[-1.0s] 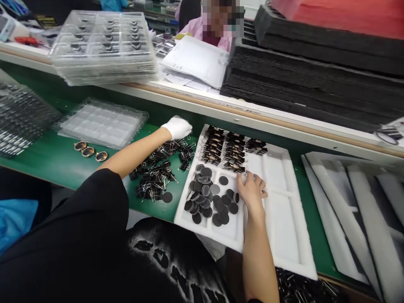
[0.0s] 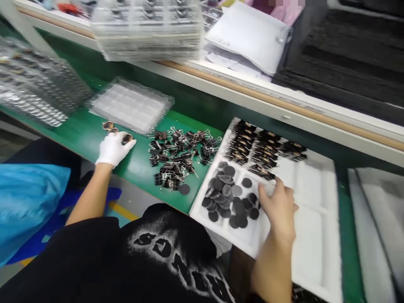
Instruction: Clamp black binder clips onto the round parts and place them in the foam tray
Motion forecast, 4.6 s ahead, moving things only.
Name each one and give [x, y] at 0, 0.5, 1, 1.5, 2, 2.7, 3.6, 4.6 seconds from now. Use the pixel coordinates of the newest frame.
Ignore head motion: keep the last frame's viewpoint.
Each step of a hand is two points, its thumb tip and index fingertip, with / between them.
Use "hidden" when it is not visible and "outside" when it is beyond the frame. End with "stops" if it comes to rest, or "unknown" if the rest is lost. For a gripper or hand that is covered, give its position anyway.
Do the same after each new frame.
gold round watch case: [127, 139] [135, 138] [160, 134] [243, 172] [245, 171] [239, 182] [259, 181] [263, 184]
black round disc: [247, 183] [247, 183] [258, 173] [248, 177] [241, 174] [238, 183] [252, 184] [257, 187]
black binder clip: hidden hidden hidden hidden hidden [211, 145] [240, 177] [243, 173]
left hand: [136, 141]/[127, 135] [144, 141]/[135, 134] [166, 138]/[162, 130] [243, 180]/[236, 164] [242, 183]/[242, 166] [212, 146]/[199, 148] [240, 185]/[216, 173] [238, 178]/[216, 172]
right hand: [261, 184]/[276, 179] [247, 186]/[248, 179] [263, 173]/[252, 176] [253, 176]/[246, 177] [243, 177]/[240, 174] [236, 183]/[233, 180] [248, 190]/[244, 185] [259, 184]/[252, 181]

